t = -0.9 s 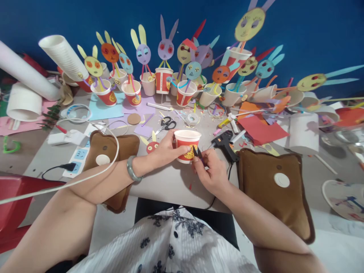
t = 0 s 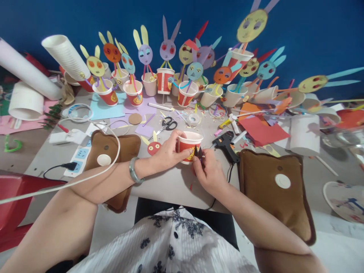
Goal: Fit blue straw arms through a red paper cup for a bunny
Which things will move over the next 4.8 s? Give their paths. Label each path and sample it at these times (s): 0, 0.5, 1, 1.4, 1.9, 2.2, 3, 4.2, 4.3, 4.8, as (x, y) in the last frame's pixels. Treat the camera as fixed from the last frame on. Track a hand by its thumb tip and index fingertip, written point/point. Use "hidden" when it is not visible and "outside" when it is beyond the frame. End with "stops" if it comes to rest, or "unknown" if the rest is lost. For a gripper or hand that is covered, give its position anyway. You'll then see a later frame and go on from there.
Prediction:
red paper cup: (189, 146) (190, 146) (191, 146) (192, 147) (191, 147) (192, 147) (190, 144) (188, 140) stops
small black snips: (199, 154) (200, 155) (200, 156) (200, 157) (200, 157) (200, 157) (205, 160) (200, 154) stops

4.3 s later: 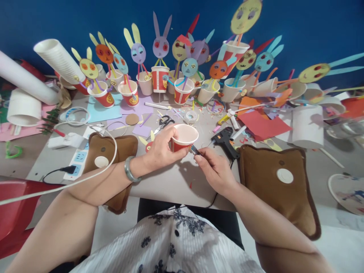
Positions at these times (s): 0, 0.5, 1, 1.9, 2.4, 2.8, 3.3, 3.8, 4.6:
small black snips: (196, 152) (196, 151) (196, 152) (200, 154) (197, 153) (197, 152) (199, 154) (197, 152) (203, 160)
left hand: (188, 147)/(176, 142) (189, 145)/(187, 142) (188, 146)/(183, 146) (184, 148)/(186, 148) (187, 149)/(186, 148) (186, 147)/(186, 148) (185, 149)/(185, 148) (185, 143)/(182, 143) (186, 143)/(181, 144)

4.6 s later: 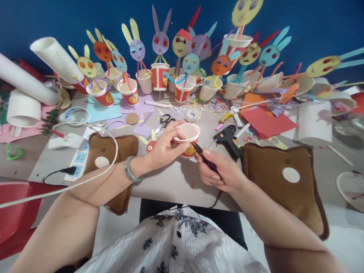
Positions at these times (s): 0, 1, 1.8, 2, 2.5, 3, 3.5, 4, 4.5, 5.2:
small black snips: (206, 159) (206, 159) (205, 154) (201, 152) stops
left hand: (188, 142)/(183, 143) (185, 149)/(190, 148) (191, 140)/(186, 142) (190, 142)/(185, 143) (188, 145)/(185, 146) (185, 148)/(185, 149) (184, 150)/(185, 151) (184, 152)/(184, 152) (184, 154)/(184, 154) (188, 151)/(186, 150)
right hand: (199, 148)/(199, 160) (201, 151)/(203, 164) (198, 155)/(198, 157) (197, 154)/(196, 156) (197, 154)/(196, 154) (198, 156)/(197, 157) (199, 158)/(198, 159) (199, 159)/(200, 158) (201, 159)/(202, 161) (199, 158)/(196, 156)

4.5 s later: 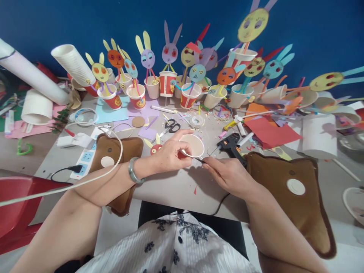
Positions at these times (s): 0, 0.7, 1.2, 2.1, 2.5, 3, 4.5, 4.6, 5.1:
red paper cup: (191, 146) (192, 145) (193, 149) (192, 153) (192, 154) (192, 154) (190, 144) (190, 144) (191, 147)
left hand: (188, 159)/(188, 159) (192, 156)/(190, 156) (191, 158)/(190, 157) (193, 155)/(196, 153) (193, 156)/(195, 152) (193, 155)/(196, 150) (193, 153)/(191, 152) (192, 154)/(191, 153) (191, 156)/(190, 156)
right hand: (204, 165)/(204, 167) (203, 164)/(199, 161) (204, 163)/(201, 165) (204, 163)/(200, 161) (203, 164)/(202, 163) (203, 165)/(201, 160) (205, 161)/(205, 158) (205, 161)/(205, 159) (205, 164)/(204, 164)

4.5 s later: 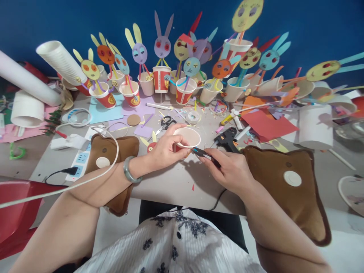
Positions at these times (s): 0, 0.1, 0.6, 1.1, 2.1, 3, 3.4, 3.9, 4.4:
red paper cup: (187, 140) (186, 141) (188, 144) (188, 150) (190, 148) (188, 141) (189, 142) (190, 149) (200, 139)
small black snips: (203, 154) (202, 154) (202, 157) (203, 158) (204, 154) (204, 153) (203, 154) (202, 155) (209, 149)
right hand: (202, 157)/(202, 154) (202, 158)/(202, 155) (202, 160)/(201, 160) (204, 161)/(203, 163) (202, 157)/(199, 156) (202, 156)/(201, 155) (203, 157)/(200, 157) (201, 158)/(198, 156) (204, 153)/(206, 151)

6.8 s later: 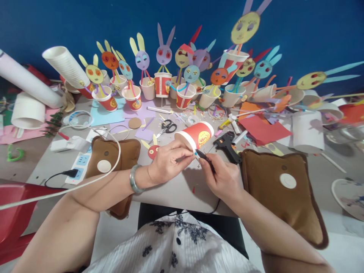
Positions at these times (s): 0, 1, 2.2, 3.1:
red paper cup: (195, 136) (197, 143) (196, 146) (191, 162)
left hand: (196, 156)/(193, 158) (193, 153)/(188, 157) (191, 148)/(188, 149) (190, 149)/(191, 150)

